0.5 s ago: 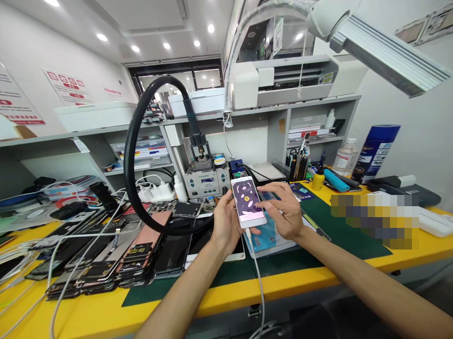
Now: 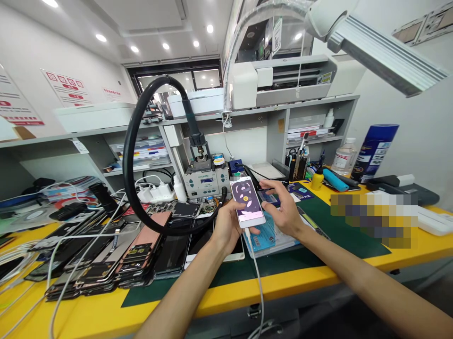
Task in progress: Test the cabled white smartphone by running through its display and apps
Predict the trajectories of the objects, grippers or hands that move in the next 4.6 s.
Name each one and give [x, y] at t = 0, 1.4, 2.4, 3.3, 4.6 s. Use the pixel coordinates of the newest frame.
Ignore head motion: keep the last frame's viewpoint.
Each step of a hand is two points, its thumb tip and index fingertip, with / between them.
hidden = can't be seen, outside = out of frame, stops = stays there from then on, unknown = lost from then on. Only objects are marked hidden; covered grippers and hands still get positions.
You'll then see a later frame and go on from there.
right hand: [265, 202]/[260, 182] [258, 206]/[248, 193] [262, 202]/[250, 195] [301, 178]/[299, 177] [320, 172]/[325, 171]

